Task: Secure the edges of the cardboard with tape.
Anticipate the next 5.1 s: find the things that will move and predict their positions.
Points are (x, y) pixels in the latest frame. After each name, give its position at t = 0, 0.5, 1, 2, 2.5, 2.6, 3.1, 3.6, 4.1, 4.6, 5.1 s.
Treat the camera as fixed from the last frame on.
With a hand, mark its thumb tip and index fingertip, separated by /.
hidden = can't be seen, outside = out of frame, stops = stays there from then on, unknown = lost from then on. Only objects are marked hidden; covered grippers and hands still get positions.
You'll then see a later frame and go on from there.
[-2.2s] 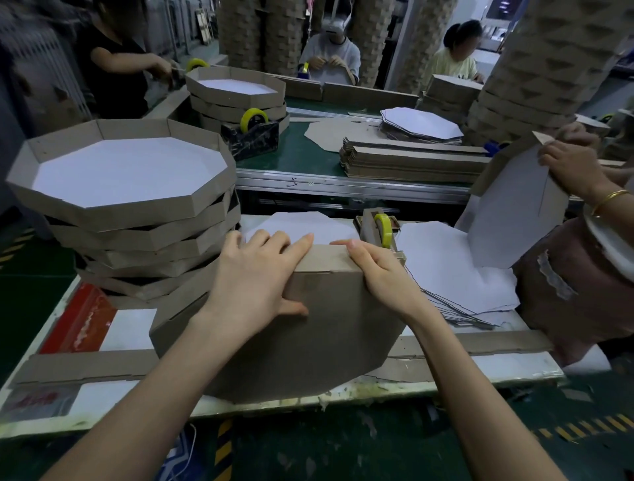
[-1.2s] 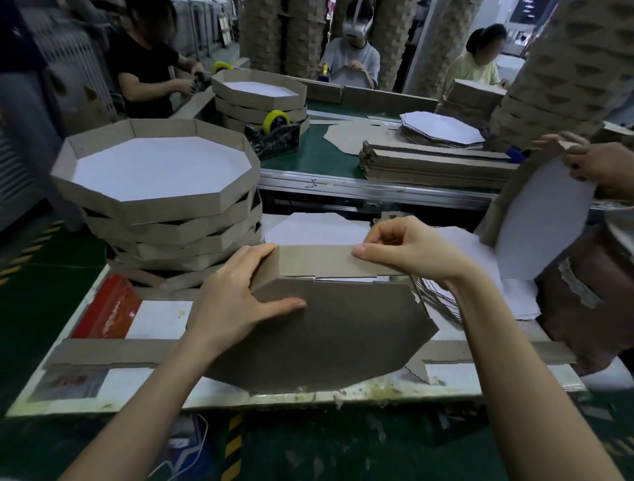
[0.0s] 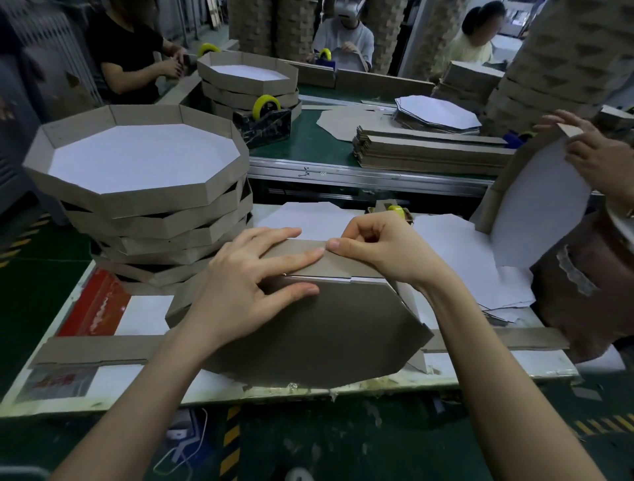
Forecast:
polygonal brown cardboard tray: (302, 317) (301, 317) (297, 316) (312, 301) (331, 281) (332, 279) (335, 278) (336, 278) (328, 282) (310, 300) (299, 317)
piece of clear tape: hidden hidden hidden hidden hidden hidden (410, 249) (407, 256) (386, 232) (342, 180) (340, 250)
left hand: (312, 281)/(319, 244) (312, 280)/(319, 245) (308, 274)/(315, 242) (311, 250)/(323, 230) (331, 234)/(337, 219) (331, 232)/(337, 218) (339, 229)/(343, 215) (341, 228)/(343, 216) (331, 232)/(340, 221) (323, 244)/(316, 195) (320, 257)/(332, 210)
right hand: (328, 242)/(342, 256) (326, 241)/(341, 257) (324, 239)/(343, 256) (392, 232)/(388, 235) (395, 246)/(393, 247) (398, 247)/(397, 254) (410, 254)/(405, 264) (408, 263)/(406, 266) (372, 243)/(382, 218) (361, 195)/(339, 191) (371, 269)/(340, 244)

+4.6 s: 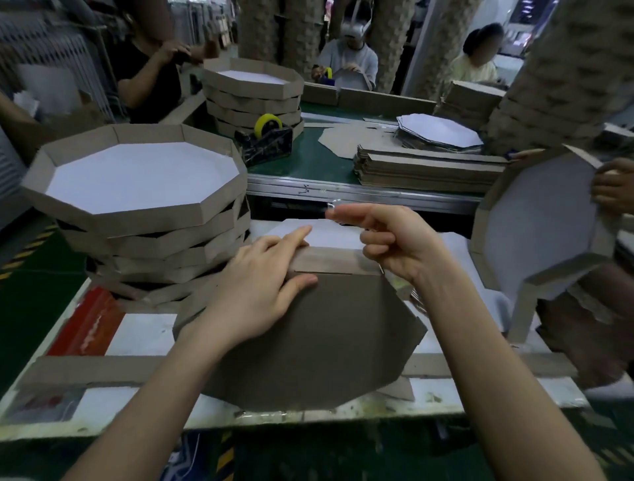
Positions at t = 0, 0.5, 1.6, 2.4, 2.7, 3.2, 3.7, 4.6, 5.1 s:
polygonal brown cardboard tray: (299, 329) (286, 348) (287, 345) (293, 344) (291, 341) (293, 345) (286, 347) (245, 353) (253, 353)
piece of clear tape: (334, 205) (330, 279) (327, 287) (339, 282) (330, 279) hidden hidden hidden hidden
left hand: (314, 271)/(308, 220) (310, 284)/(323, 236) (308, 282)/(328, 258) (345, 283)/(342, 270) (331, 294)/(320, 252) (363, 317)/(340, 236) (287, 335)/(266, 265) (263, 319)/(259, 261) (275, 311)/(280, 278)
right hand: (352, 222)/(332, 216) (361, 300)/(330, 272) (373, 267)/(352, 273) (345, 296)/(341, 267) (341, 296)/(339, 265) (351, 266)/(340, 255) (321, 259)/(328, 278) (268, 267)/(288, 293) (295, 259)/(321, 293)

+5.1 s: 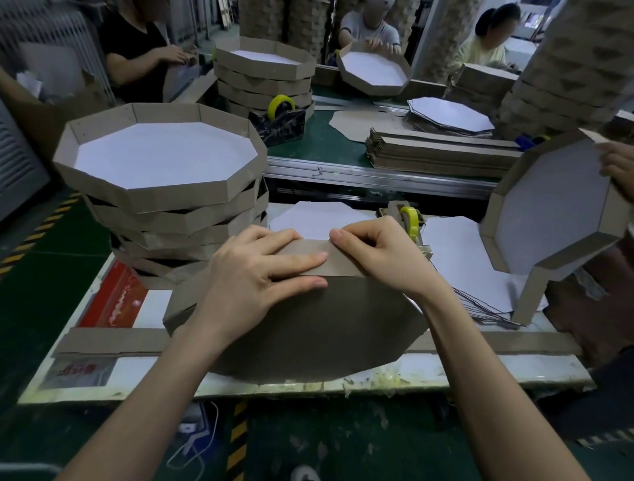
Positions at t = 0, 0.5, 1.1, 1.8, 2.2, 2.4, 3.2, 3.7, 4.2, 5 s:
polygonal brown cardboard tray: (295, 315) (334, 304) (354, 278) (358, 271) (360, 271) (357, 272) (331, 302) (322, 321) (320, 320) (323, 312)
piece of clear tape: hidden hidden hidden (421, 248) (424, 260) (425, 271) (368, 199) (361, 260) (363, 281) (354, 264)
left hand: (318, 276)/(320, 247) (356, 258)/(358, 238) (361, 233)/(361, 214) (367, 229)/(364, 212) (364, 228)/(361, 211) (361, 229)/(359, 211) (349, 251)/(334, 193) (342, 266)/(354, 226) (341, 258)/(359, 235) (340, 256)/(360, 232)
right hand: (332, 230)/(355, 263) (394, 213)/(384, 218) (410, 248)/(408, 246) (422, 255)/(420, 260) (425, 264)/(423, 269) (422, 275)/(421, 280) (381, 201)/(359, 197) (389, 269)/(362, 254) (386, 291)/(352, 280) (365, 265)/(358, 225)

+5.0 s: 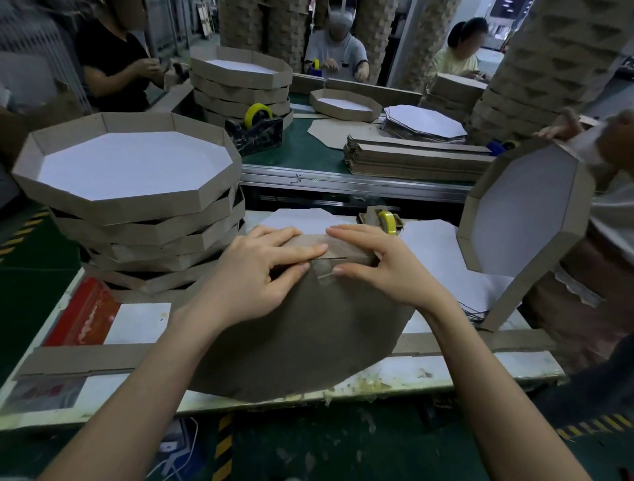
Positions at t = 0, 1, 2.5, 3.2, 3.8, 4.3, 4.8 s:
polygonal brown cardboard tray: (292, 319) (291, 319) (268, 322) (291, 319) (297, 320) (300, 318) (308, 315)
left hand: (307, 263)/(327, 238) (331, 275)/(315, 231) (283, 300)/(260, 238) (302, 285)/(290, 240) (315, 284)/(303, 241) (315, 279)/(314, 243) (319, 270)/(334, 253)
right hand: (334, 271)/(327, 231) (334, 272)/(332, 223) (284, 257)/(283, 256) (300, 250)/(313, 261) (311, 250)/(319, 260) (325, 255)/(322, 257) (373, 215)/(363, 214)

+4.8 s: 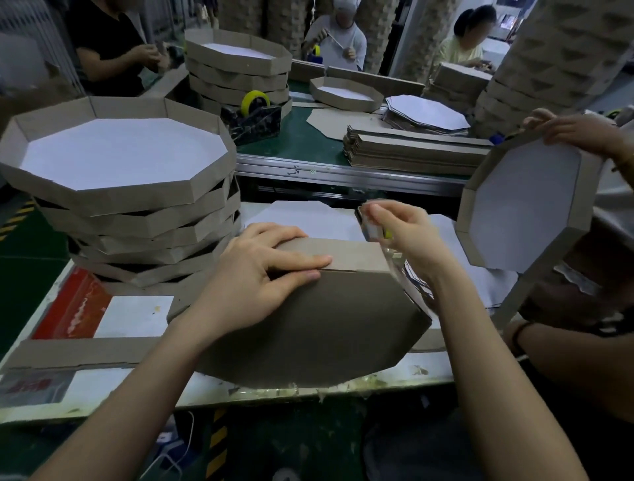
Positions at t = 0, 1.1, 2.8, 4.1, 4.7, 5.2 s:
polygonal brown cardboard tray: (302, 315) (325, 264) (313, 279) (297, 317) (293, 322) (292, 322)
piece of clear tape: hidden hidden hidden (339, 215) (332, 259) (331, 271)
left hand: (314, 268)/(330, 250) (322, 217)/(332, 198) (316, 228)/(326, 214) (320, 259)/(307, 224) (318, 264)/(316, 223) (315, 262)/(331, 238)
right hand: (372, 209)/(362, 208) (389, 239)/(392, 241) (392, 266)/(391, 267) (339, 213)/(340, 181) (362, 245)/(347, 245) (360, 257)/(349, 262)

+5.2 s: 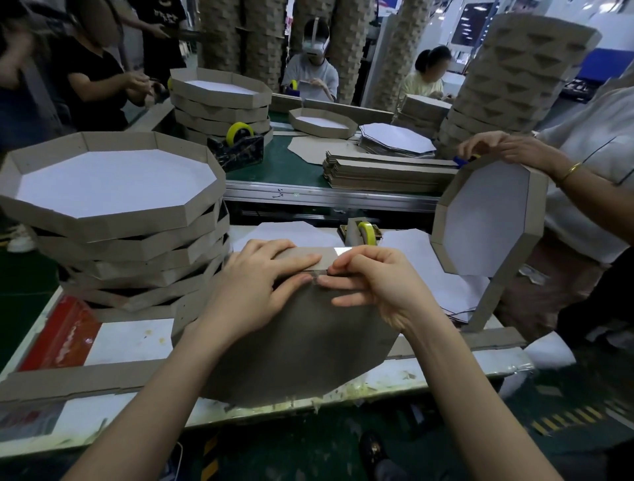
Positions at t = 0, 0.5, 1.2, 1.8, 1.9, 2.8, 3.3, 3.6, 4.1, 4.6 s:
polygonal brown cardboard tray: (287, 327) (288, 328) (289, 326) (297, 322) (298, 321) (309, 312) (292, 320) (298, 320) (305, 314) (322, 292)
piece of clear tape: (320, 278) (319, 274) (317, 278) (341, 266) (341, 266) hidden hidden hidden hidden hidden
left hand: (305, 272)/(318, 250) (305, 271)/(318, 251) (307, 273)/(324, 255) (334, 270)/(327, 263) (332, 274)/(328, 263) (331, 273)/(305, 230) (303, 292)/(301, 247) (308, 280)/(317, 263) (322, 278)/(327, 261) (322, 254)/(329, 240)
right hand: (345, 264)/(335, 268) (346, 253)/(338, 251) (320, 275)/(320, 274) (359, 255)/(356, 272) (379, 236)/(365, 245) (359, 227)/(365, 258) (313, 252)/(327, 267) (330, 254)/(327, 263) (344, 226)/(341, 235) (375, 264)/(375, 265)

